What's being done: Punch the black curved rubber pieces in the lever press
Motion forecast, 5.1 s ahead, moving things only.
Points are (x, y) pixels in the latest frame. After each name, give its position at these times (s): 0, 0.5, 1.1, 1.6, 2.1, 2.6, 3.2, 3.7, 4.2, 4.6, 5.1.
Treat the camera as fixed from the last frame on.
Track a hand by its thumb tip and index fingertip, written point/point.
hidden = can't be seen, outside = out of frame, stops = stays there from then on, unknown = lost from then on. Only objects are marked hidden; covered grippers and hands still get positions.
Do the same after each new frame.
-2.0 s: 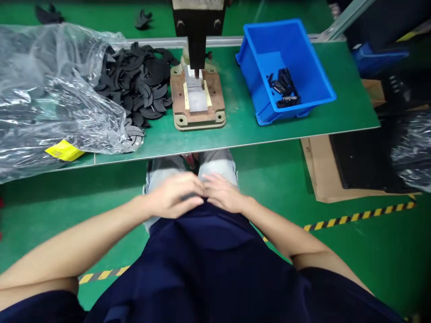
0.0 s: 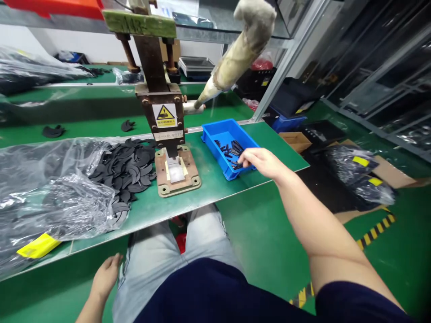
tape-wrapped press lever: (226, 67) (226, 67) (226, 67) (226, 67) (226, 67) (219, 93) (211, 139) (211, 139) (215, 142) (213, 139) (212, 139)
thin black plastic strip: hidden (228, 151) (212, 187) (157, 278) (147, 189) (172, 159) hidden hidden hidden hidden hidden
left hand: (121, 253)/(122, 260) (121, 270)/(121, 271) (142, 268)/(145, 254) (154, 294)/(151, 288) (142, 195)/(146, 190) (166, 165)/(172, 164) (167, 165)/(173, 164) (140, 140)/(143, 135) (148, 145)/(156, 139) (151, 146)/(157, 140) (154, 146)/(157, 141)
right hand: (240, 157)/(237, 164) (225, 157)/(231, 152) (215, 185)/(216, 183) (167, 271)/(169, 254) (203, 164)/(204, 149) unknown

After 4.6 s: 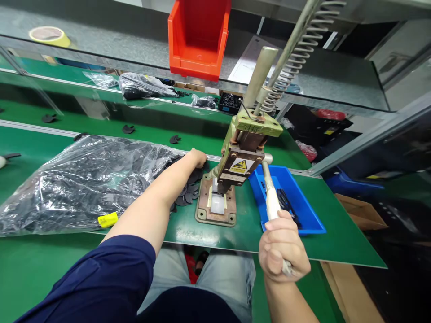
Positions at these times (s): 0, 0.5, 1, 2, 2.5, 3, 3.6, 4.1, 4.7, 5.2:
black curved rubber piece: hidden hidden (203, 152) (210, 187) (212, 186) (213, 195) stops
left hand: (199, 168)/(205, 164) (202, 168)/(205, 165) (200, 157)/(204, 152) (215, 189)/(209, 190) (217, 193)/(213, 190) (219, 193)/(216, 191) (189, 194)/(189, 184) (181, 189)/(188, 181) (176, 187)/(182, 182) (175, 186)/(182, 182)
right hand: (268, 247)/(266, 253) (272, 246)/(266, 251) (269, 245)/(266, 250) (265, 246)/(264, 251) (269, 251)/(265, 251) (264, 245)/(262, 245) stops

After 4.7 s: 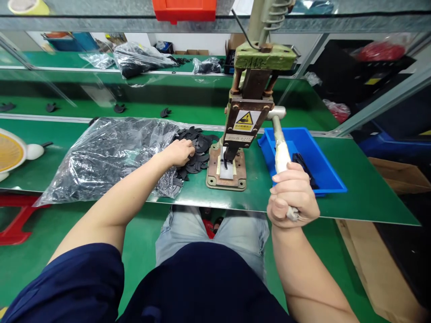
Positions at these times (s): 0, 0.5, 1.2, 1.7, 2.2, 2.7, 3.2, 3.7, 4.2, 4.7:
black curved rubber piece: hidden hidden (204, 158) (204, 161) (205, 158) (204, 157) (206, 152) (217, 154) stops
left hand: (187, 159)/(193, 155) (185, 159)/(192, 154) (203, 155)/(199, 152) (207, 169)/(202, 166) (212, 162)/(205, 163) (210, 156)/(205, 162) (209, 157)/(202, 158) (223, 158)/(216, 159) (224, 159)/(214, 158) (225, 160)/(218, 160)

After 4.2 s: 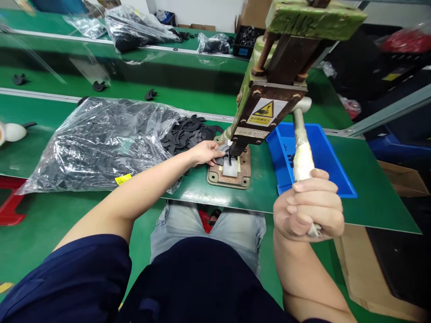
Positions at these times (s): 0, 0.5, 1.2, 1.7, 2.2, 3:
tape-wrapped press lever: (303, 159) (303, 159) outside stops
black curved rubber piece: (230, 157) (230, 157) (232, 181) (227, 183) stops
black curved rubber piece: (223, 149) (222, 151) (217, 178) (217, 186) (219, 193) (220, 191)
left hand: (228, 154)/(217, 153) (229, 155)/(221, 155) (227, 185)/(213, 184) (231, 187)/(213, 184) (226, 184)/(211, 191) (228, 185)/(220, 178)
right hand: (302, 215)/(293, 214) (304, 214)/(291, 210) (223, 192)/(227, 180) (227, 192)/(226, 188) (227, 196)/(224, 190) (228, 196)/(226, 191)

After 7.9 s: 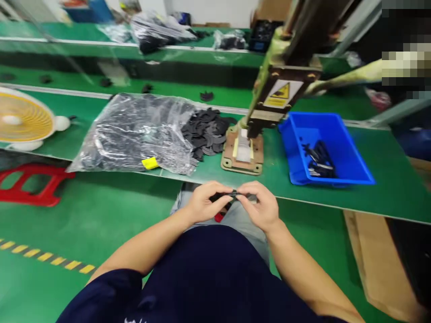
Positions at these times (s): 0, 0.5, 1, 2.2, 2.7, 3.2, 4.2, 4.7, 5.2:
tape-wrapped press lever: (374, 74) (374, 74) (374, 74) (317, 138) (322, 136) (322, 134) (319, 135) (318, 136) hidden
thin black plastic strip: (234, 195) (235, 196) (239, 186) (237, 128) hidden hidden hidden hidden hidden
black curved rubber piece: hidden hidden hidden hidden hidden (234, 103) (233, 135) (248, 135) (253, 133)
left hand: (229, 196)/(233, 191) (232, 200)/(235, 194) (231, 184)/(234, 183) (233, 131)/(235, 131) (232, 126)/(236, 122) (229, 115)/(235, 108) (234, 138)/(226, 143) (248, 141)/(239, 141) (247, 143)/(240, 141)
right hand: (240, 199)/(241, 194) (240, 198)/(242, 193) (253, 190)/(250, 185) (305, 175)/(307, 185) (309, 174)/(306, 183) (304, 173)/(305, 180) (305, 171)/(305, 180) (308, 173)/(307, 181) unknown

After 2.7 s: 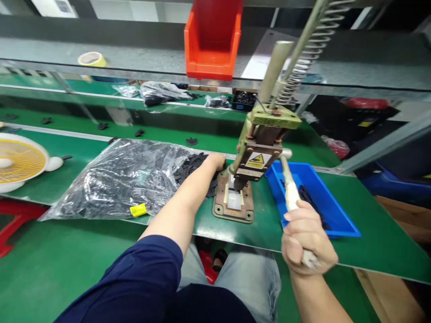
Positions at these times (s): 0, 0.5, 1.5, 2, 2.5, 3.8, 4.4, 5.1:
black curved rubber piece: hidden (220, 156) (218, 191) (231, 188) (236, 187) (236, 196) stops
left hand: (219, 170)/(224, 166) (216, 162)/(222, 155) (221, 186)/(214, 189) (234, 187)/(226, 187) (234, 189)/(227, 187) (206, 188)/(207, 181) (203, 194)/(206, 189) (211, 178)/(209, 168)

